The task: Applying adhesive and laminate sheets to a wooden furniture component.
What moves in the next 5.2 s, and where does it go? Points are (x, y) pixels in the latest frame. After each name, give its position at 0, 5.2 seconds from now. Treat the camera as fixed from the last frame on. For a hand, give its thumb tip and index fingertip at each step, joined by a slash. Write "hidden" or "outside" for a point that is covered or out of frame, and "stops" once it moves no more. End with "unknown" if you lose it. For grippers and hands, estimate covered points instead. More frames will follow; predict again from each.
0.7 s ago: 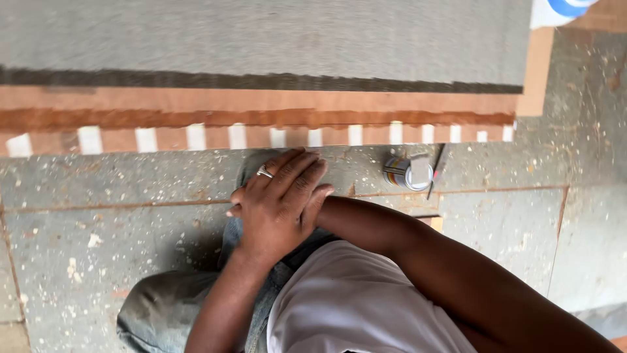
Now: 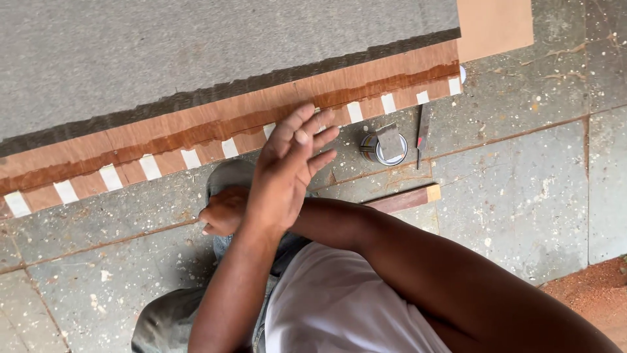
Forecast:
grey laminate sheet: (216, 54) (129, 18)
left hand: (303, 134)/(310, 107) (139, 308)/(165, 302)
right hand: (208, 235)/(219, 225) outside

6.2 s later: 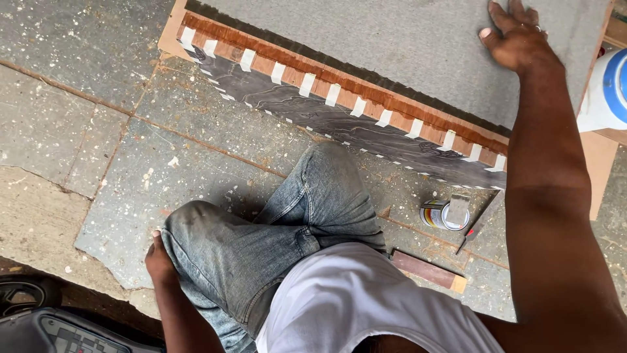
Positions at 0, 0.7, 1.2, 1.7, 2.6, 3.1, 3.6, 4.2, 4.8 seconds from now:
grey laminate sheet: (411, 44) (400, 44) (412, 24) outside stops
left hand: (154, 231)/(165, 236) (160, 228)/(163, 230) (179, 204)/(169, 205) (192, 192)/(181, 198) (178, 193)/(168, 200) (179, 190)/(169, 197) stops
right hand: (481, 32)/(494, 3) (419, 18)/outside (422, 1)/outside outside outside outside outside outside outside

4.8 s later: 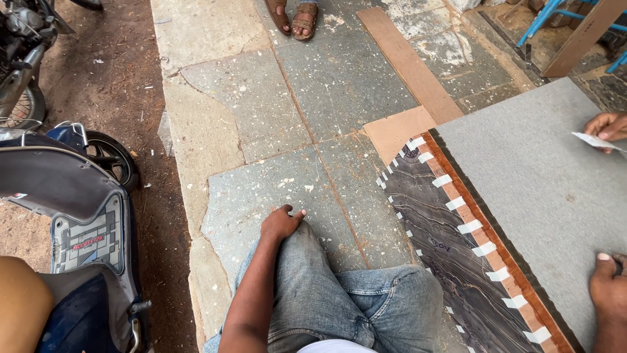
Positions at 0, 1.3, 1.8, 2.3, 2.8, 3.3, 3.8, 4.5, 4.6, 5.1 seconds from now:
left hand: (305, 212)/(290, 209) (307, 213)/(293, 209) (305, 213)/(290, 209) (303, 212)/(288, 208) (302, 211)/(287, 207) (300, 208)/(285, 206) (292, 211)/(279, 206) (289, 212)/(283, 215) (294, 213)/(285, 216) (290, 221)/(281, 223)
right hand: (605, 266)/(615, 267) (611, 264)/(622, 264) (557, 253)/(572, 246) (543, 251)/(562, 247) (540, 252)/(553, 247) (531, 255)/(544, 251) (519, 311)/(532, 294) outside outside outside

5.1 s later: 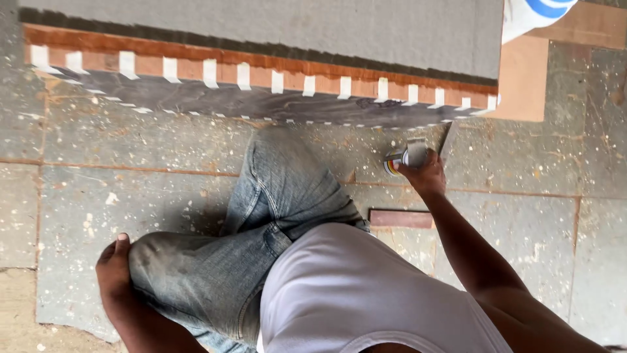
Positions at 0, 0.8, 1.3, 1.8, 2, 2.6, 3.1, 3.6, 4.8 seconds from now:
grey laminate sheet: (269, 29) (269, 29) (266, 11) outside outside outside outside (285, 0) (299, 13)
left hand: (122, 235)/(126, 241) (123, 235)/(123, 237) (40, 49)/(23, 38) (71, 28)/(65, 27) (66, 34)/(60, 34) (75, 33)/(74, 29) (72, 39)/(68, 36) (76, 30)/(76, 29) unknown
right hand: (396, 167)/(430, 150) (405, 135)/(420, 114) (470, 69)/(490, 61) (478, 76)/(497, 69) (471, 73)/(488, 71) (478, 75)/(501, 67) (477, 71)/(503, 61) (485, 66)/(506, 58) (466, 67)/(492, 60)

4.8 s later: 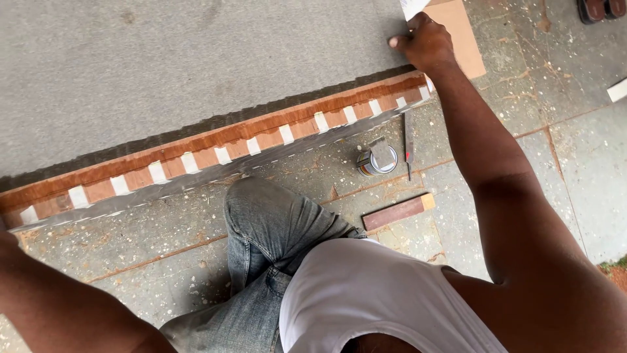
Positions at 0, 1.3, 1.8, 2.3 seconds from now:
grey laminate sheet: (196, 64) (182, 55) (197, 48) (211, 46)
right hand: (392, 42)/(414, 26) (392, 44)/(414, 32) (398, 44)/(393, 23) (366, 54)/(384, 8)

